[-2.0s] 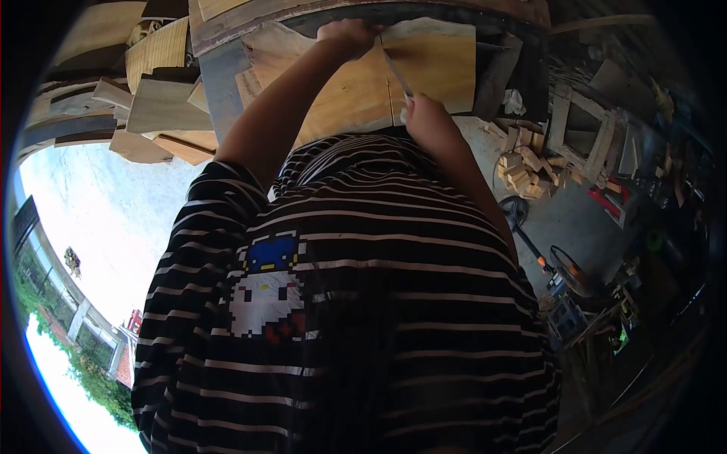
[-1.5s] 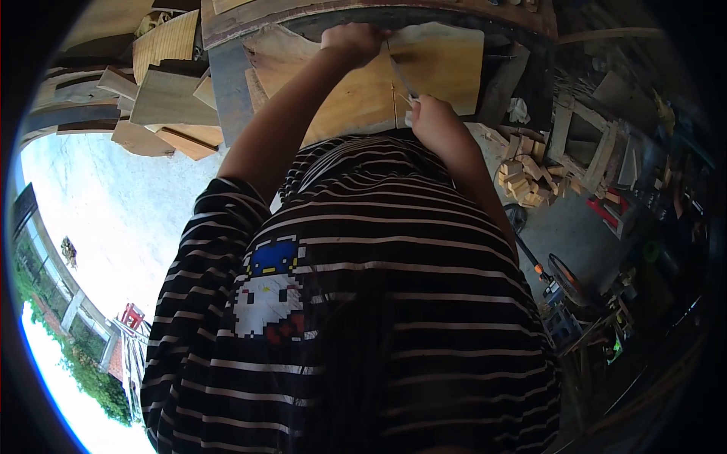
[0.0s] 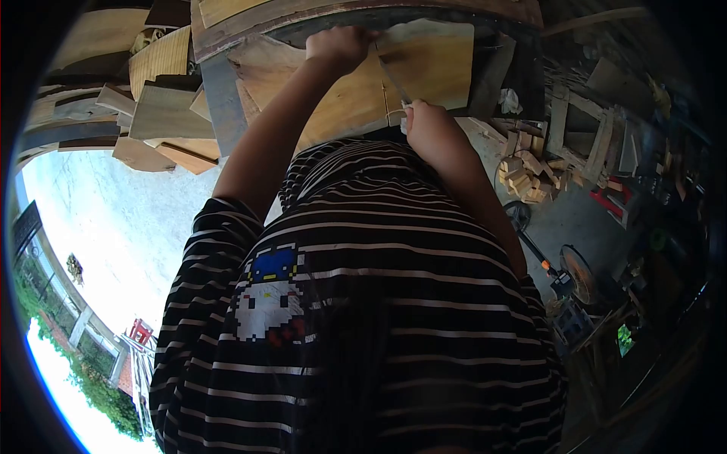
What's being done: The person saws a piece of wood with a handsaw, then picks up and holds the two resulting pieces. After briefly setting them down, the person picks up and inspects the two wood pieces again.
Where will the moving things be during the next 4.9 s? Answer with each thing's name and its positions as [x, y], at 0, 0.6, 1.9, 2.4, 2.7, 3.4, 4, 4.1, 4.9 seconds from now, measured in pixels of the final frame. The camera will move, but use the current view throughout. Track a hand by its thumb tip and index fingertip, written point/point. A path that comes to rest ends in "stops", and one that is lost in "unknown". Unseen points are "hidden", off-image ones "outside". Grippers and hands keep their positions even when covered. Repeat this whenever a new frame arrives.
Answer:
partly cut wooden board: [366, 84] [370, 86] [367, 69] [365, 68] [364, 67] [366, 68] [367, 67] [365, 66] [357, 69]
small handsaw: [399, 90] [410, 106] [403, 81] [410, 89] [405, 88] [396, 72] [401, 76] [394, 68] [389, 72]
left hand: [376, 34]/[360, 39] [388, 36]/[376, 37] [389, 30]/[363, 36] [388, 29]/[362, 34] [386, 27]/[360, 33] [388, 25]/[366, 27] [385, 29]/[367, 30] [387, 28]/[368, 29] [381, 24]/[357, 29]
right hand: [408, 111]/[415, 119] [415, 129]/[422, 138] [413, 101]/[420, 113] [417, 110]/[425, 122] [413, 115]/[424, 126] [405, 92]/[414, 102] [408, 96]/[415, 105] [398, 86]/[406, 94] [398, 92]/[404, 100]

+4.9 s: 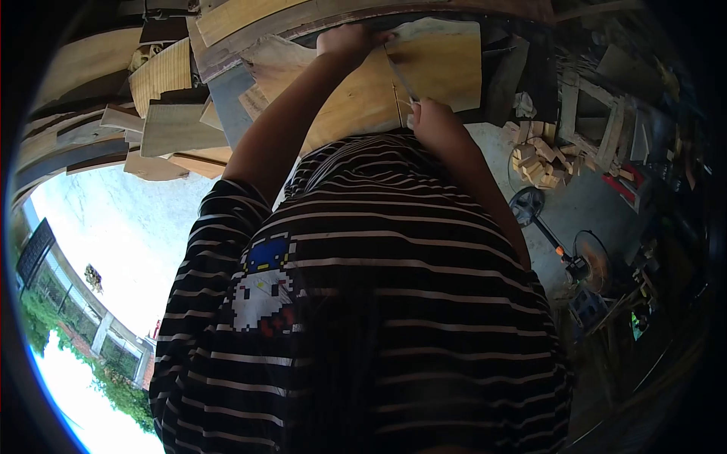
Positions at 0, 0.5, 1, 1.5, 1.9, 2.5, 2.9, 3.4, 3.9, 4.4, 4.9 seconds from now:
partly cut wooden board: [373, 84] [368, 81] [373, 89] [365, 85] [362, 83] [363, 83] [361, 81] [354, 83] [354, 82] [362, 85] [365, 85]
small handsaw: [407, 89] [424, 106] [416, 95] [403, 95] [401, 96] [409, 102] [406, 100] [392, 90] [403, 104] [401, 97] [393, 86]
left hand: [394, 37]/[368, 41] [388, 40]/[363, 42] [398, 54]/[369, 55] [390, 48]/[366, 50] [384, 42]/[361, 44] [384, 40]/[356, 44] [382, 39]/[354, 46] [370, 37]/[344, 46] [368, 37]/[340, 45] [380, 41]/[353, 46] [384, 39]/[356, 44]
right hand: [417, 110]/[423, 116] [438, 136]/[445, 146] [420, 114]/[430, 121] [407, 116]/[419, 123] [409, 121]/[416, 127] [422, 131]/[430, 138] [418, 125]/[426, 134] [406, 108]/[414, 115] [412, 129]/[422, 134] [410, 118]/[418, 122] [400, 104]/[410, 108]

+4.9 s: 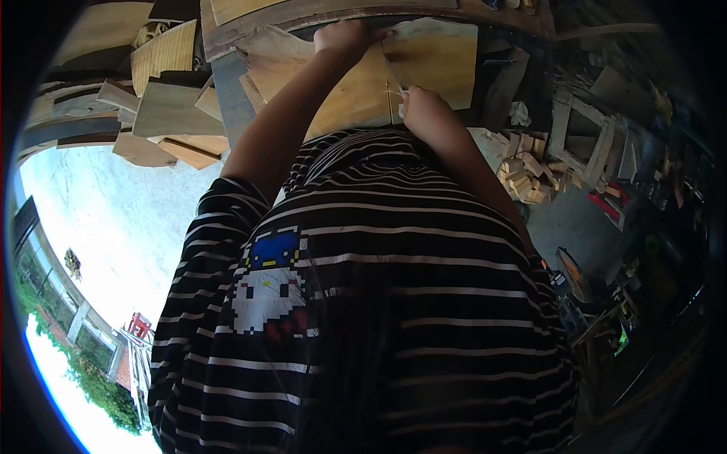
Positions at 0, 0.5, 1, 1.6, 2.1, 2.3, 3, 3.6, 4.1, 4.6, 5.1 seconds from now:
partly cut wooden board: [369, 78] [375, 81] [370, 77] [370, 76] [371, 76] [371, 77] [367, 76] [358, 73] [364, 77] [349, 80] [379, 79]
small handsaw: [398, 81] [418, 96] [421, 98] [409, 93] [411, 92] [409, 91] [395, 80] [405, 92] [393, 78] [426, 129] [445, 162]
left hand: [394, 35]/[364, 38] [401, 39]/[367, 42] [392, 34]/[363, 37] [396, 36]/[365, 41] [397, 34]/[368, 36] [398, 36]/[367, 38] [390, 33]/[361, 36] [378, 28]/[350, 34] [388, 36]/[357, 42] [364, 50]/[349, 43] [370, 88]/[365, 79]
right hand: [403, 98]/[412, 103] [427, 116]/[435, 121] [430, 123]/[437, 130] [417, 112]/[426, 119] [421, 119]/[427, 126] [415, 110]/[421, 116] [405, 103]/[411, 108] [415, 113]/[424, 123] [399, 97]/[406, 104] [437, 150]/[446, 160] [453, 190]/[462, 194]

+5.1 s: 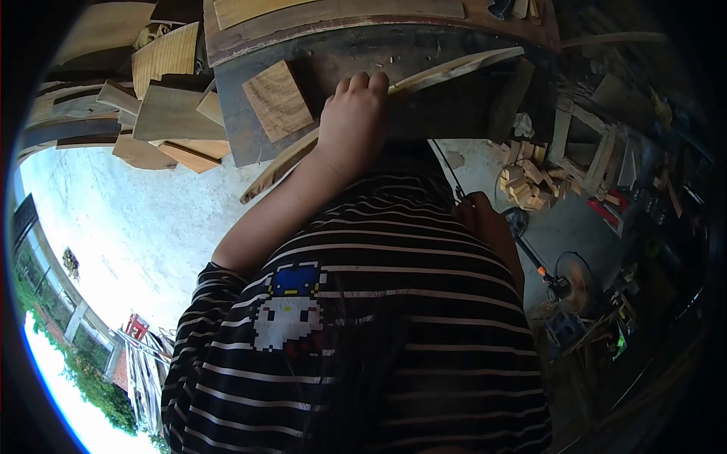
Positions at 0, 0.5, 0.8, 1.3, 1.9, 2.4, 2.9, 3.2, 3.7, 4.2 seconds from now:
partly cut wooden board: [389, 93] [380, 117] [383, 125] [396, 137] [403, 136] [415, 132] [406, 100] [404, 73] [376, 68] [346, 94]
small handsaw: [452, 177] [457, 188] [455, 198] [451, 191] [442, 181] [457, 161] [452, 134] [461, 109] [437, 105] [394, 116]
left hand: [379, 102]/[374, 93] [382, 136]/[380, 133] [389, 145]/[385, 143] [403, 157]/[395, 145] [403, 163]/[397, 151] [425, 150]/[423, 144] [420, 92]/[407, 70] [423, 54]/[415, 27] [413, 22]/[365, 8] [349, 47]/[327, 59]
right hand: [460, 206]/[468, 209] [460, 228]/[472, 229] [462, 238]/[475, 239] [462, 224]/[469, 226] [447, 211]/[453, 207] [463, 197]/[466, 195] [459, 176]/[462, 176] [466, 146]/[467, 149] [446, 141]/[446, 141] [407, 138]/[413, 141]

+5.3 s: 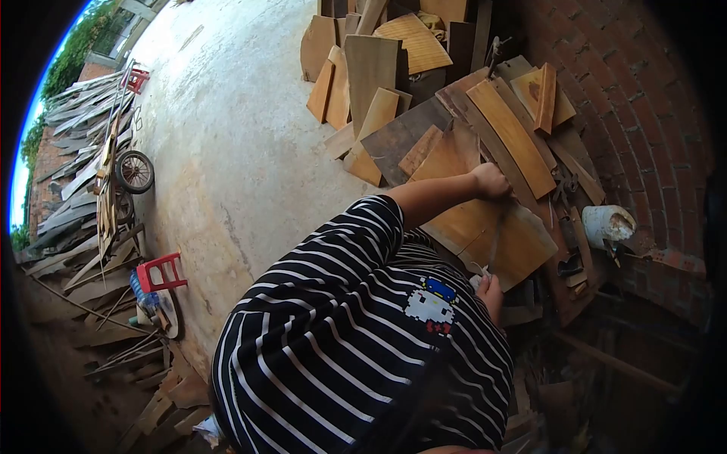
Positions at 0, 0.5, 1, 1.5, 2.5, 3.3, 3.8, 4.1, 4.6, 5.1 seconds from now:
small handsaw: [494, 247] [491, 267] [483, 248] [479, 253] [486, 227] [479, 250] [475, 251] [477, 243] [477, 252] [481, 234]
left hand: [512, 197]/[500, 189] [520, 210]/[514, 201] [509, 194]/[495, 183] stops
right hand: [484, 276]/[483, 280] [487, 284]/[482, 290] [478, 263]/[475, 268] [468, 272]/[467, 276] [481, 238]/[479, 243] [471, 262]/[468, 267] [467, 264]/[463, 270] [469, 255]/[467, 261] [470, 264]/[465, 271] [475, 245]/[472, 249]

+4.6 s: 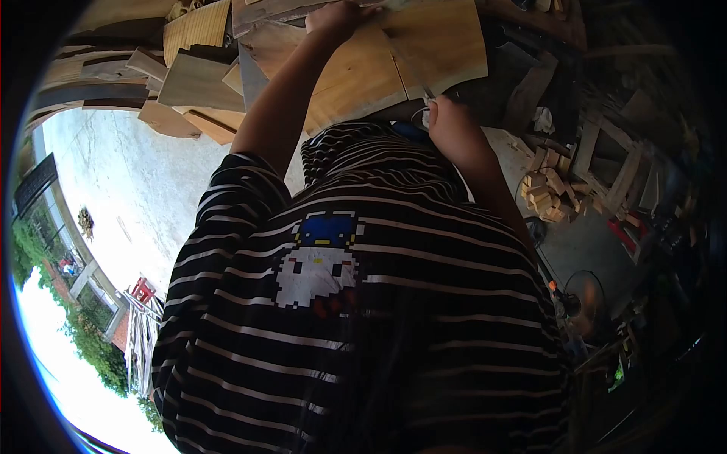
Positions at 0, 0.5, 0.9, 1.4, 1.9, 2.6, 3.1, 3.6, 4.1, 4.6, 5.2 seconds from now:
small handsaw: [420, 84] [405, 65] [413, 72] [405, 68] [397, 60] [428, 92] [414, 76] [422, 85] [419, 79] [412, 76] [409, 80]
left hand: [377, 11]/[354, 13] [383, 9]/[353, 14] [396, 21]/[369, 18] [374, 7]/[345, 17] [379, 12]/[347, 22] [376, 9]/[346, 14] [384, 7]/[351, 14] [369, 4]/[339, 14] [383, 8]/[351, 19] [372, 15]/[343, 18] [359, 13]/[332, 19]
right hand: [429, 102]/[434, 111] [412, 81]/[417, 85] [421, 90]/[427, 96] [411, 82]/[418, 88] [403, 76]/[410, 80] [441, 120]/[446, 126] [425, 99]/[431, 104] [433, 108]/[438, 113] [424, 103]/[432, 109] [420, 93]/[428, 99] [419, 97]/[425, 102]

